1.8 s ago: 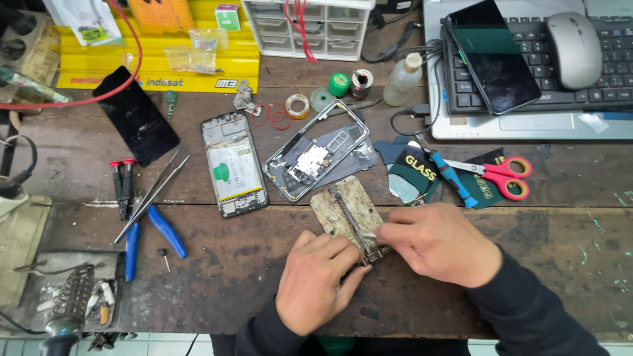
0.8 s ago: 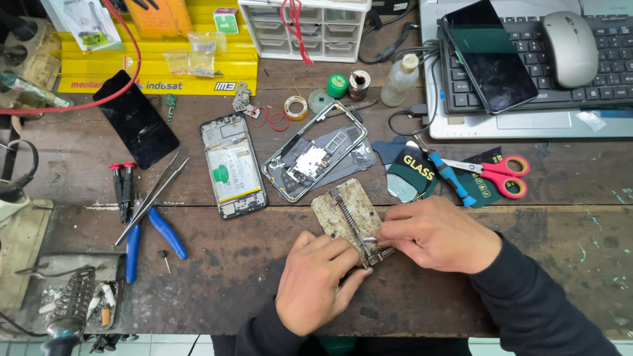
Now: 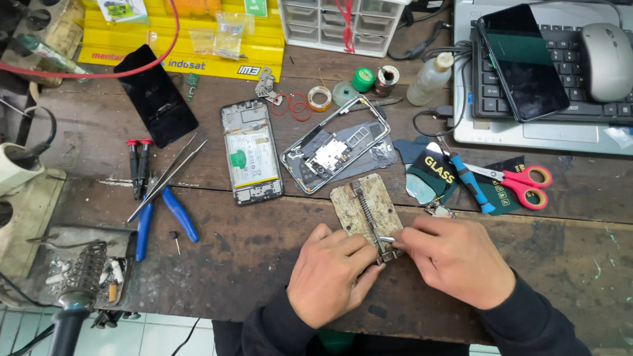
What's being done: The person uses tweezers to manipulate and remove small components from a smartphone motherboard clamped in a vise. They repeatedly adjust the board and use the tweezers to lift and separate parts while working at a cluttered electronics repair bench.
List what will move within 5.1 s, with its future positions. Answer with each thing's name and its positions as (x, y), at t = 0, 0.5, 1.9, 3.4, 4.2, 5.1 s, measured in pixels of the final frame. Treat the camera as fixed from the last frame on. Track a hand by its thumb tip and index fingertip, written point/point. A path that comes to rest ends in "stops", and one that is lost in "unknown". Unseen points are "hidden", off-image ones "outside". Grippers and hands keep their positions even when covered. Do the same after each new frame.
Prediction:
curved-tip metal tweezers: (394, 240) (397, 249) (397, 239) (416, 234) (415, 234) (409, 229)
right hand: (406, 240)/(403, 242) (410, 245)/(423, 253) (413, 236)/(409, 244) (423, 239)/(420, 245) (420, 240)/(423, 247) (410, 233)/(400, 231)

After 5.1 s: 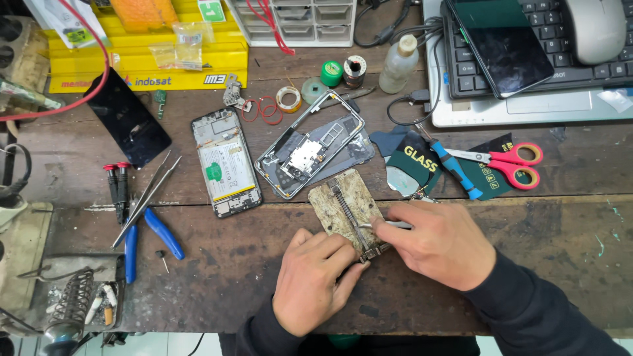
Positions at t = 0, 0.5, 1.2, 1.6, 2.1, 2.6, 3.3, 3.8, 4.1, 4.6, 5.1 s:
curved-tip metal tweezers: (392, 224) (391, 226) (375, 229) (384, 229) (385, 229) (392, 217) (395, 226) (392, 219) (392, 218) (392, 216) (392, 225)
right hand: (394, 228)/(382, 227) (391, 230)/(383, 230) (392, 228)/(384, 234) (384, 231)/(377, 222) (401, 224)/(400, 234) (394, 218)/(394, 221) (404, 227)/(398, 234) (400, 216)/(395, 223) (398, 218)/(392, 224) (398, 216)/(393, 224) (411, 220)/(405, 228)

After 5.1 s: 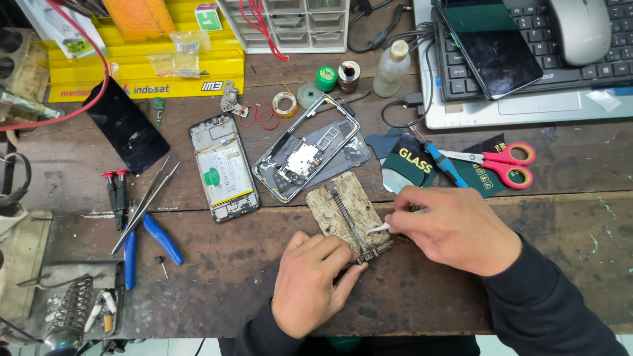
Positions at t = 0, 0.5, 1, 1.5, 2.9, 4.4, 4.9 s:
worn metal circuit board vise: (348, 219) (342, 220) (341, 223) (329, 238) (328, 253) (333, 257) (332, 259)
curved-tip metal tweezers: (389, 226) (394, 221) (396, 235) (427, 211) (360, 253) (362, 259) (366, 249)
left hand: (366, 262)/(345, 268) (329, 242)/(326, 241) (348, 229)/(347, 225) (331, 231)/(324, 236) (329, 256)/(323, 270) (339, 267)/(325, 274) (332, 265)/(323, 278)
right hand: (407, 221)/(402, 229) (394, 224)/(395, 216) (400, 235)/(399, 229) (413, 213)/(422, 200) (371, 261)/(381, 264) (369, 267)/(377, 266) (378, 262)/(381, 255)

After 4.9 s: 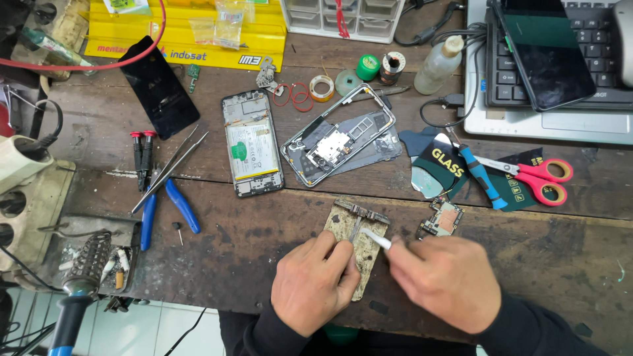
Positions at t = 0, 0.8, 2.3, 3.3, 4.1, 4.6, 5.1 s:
curved-tip metal tweezers: (385, 243) (378, 241) (401, 238) (390, 234) (386, 238) (385, 232) (373, 234)
right hand: (394, 258)/(400, 251) (387, 249)/(386, 246) (414, 250)/(404, 230) (397, 238)/(379, 223) (391, 244)/(378, 231) (388, 233)/(376, 226) (378, 237)/(378, 235)

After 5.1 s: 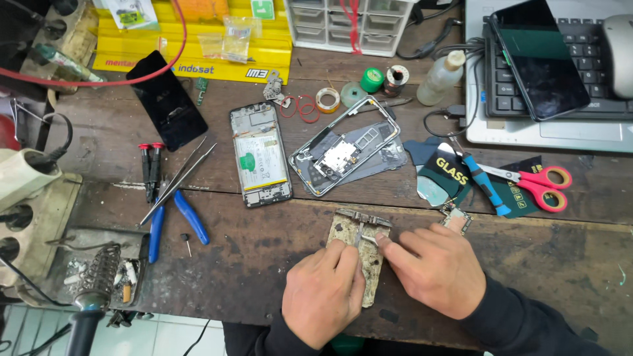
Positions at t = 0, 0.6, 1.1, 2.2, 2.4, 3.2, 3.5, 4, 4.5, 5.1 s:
worn metal circuit board vise: (353, 256) (351, 256) (352, 256) (351, 256) (353, 256) (352, 255) (353, 254) (348, 264) (335, 261) (330, 262)
curved-tip metal tweezers: (381, 243) (390, 232) (380, 240) (384, 239) (385, 233) (387, 238) (389, 237) (428, 239) (388, 252) (383, 248)
left hand: (356, 265)/(348, 273) (358, 269)/(352, 271) (359, 271)/(352, 273) (354, 266)/(347, 275) (354, 267)/(348, 274) (359, 264)/(352, 270) (357, 263)/(348, 272) (345, 278)/(343, 271) (345, 270)/(340, 269) (340, 268)/(333, 273)
right hand: (386, 246)/(386, 245) (393, 232)/(381, 231) (378, 242)/(404, 259) (383, 237)/(398, 243) (383, 234)/(407, 246) (387, 245)/(399, 248) (390, 241)/(402, 248) (427, 253)/(437, 222) (398, 256)/(388, 243) (396, 255)/(391, 247)

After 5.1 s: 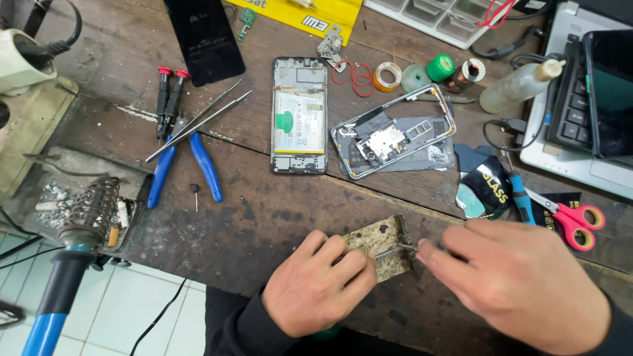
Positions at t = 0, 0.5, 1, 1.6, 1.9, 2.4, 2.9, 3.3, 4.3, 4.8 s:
worn metal circuit board vise: (363, 253) (363, 258) (364, 258) (366, 258) (368, 257) (370, 258) (372, 257) (372, 258) (373, 257) (353, 262)
curved-tip metal tweezers: (420, 250) (417, 249) (412, 237) (415, 239) (415, 243) (426, 266) (421, 277) (411, 278) (400, 265) (390, 274)
left hand: (374, 262)/(364, 265) (365, 257)/(361, 262) (362, 257)/(359, 262) (363, 255)/(356, 267) (366, 257)/(361, 262) (375, 261)/(361, 259) (383, 257)/(373, 254) (360, 275)/(348, 263) (361, 265)/(357, 266) (348, 265)/(339, 267)
right hand: (434, 261)/(430, 251) (423, 254)/(446, 260) (421, 240)/(445, 255) (418, 248)/(426, 239) (423, 247)/(434, 247) (433, 273)/(438, 269) (417, 286)/(431, 278) (410, 290)/(435, 281) (405, 275)/(433, 284) (397, 284)/(409, 281)

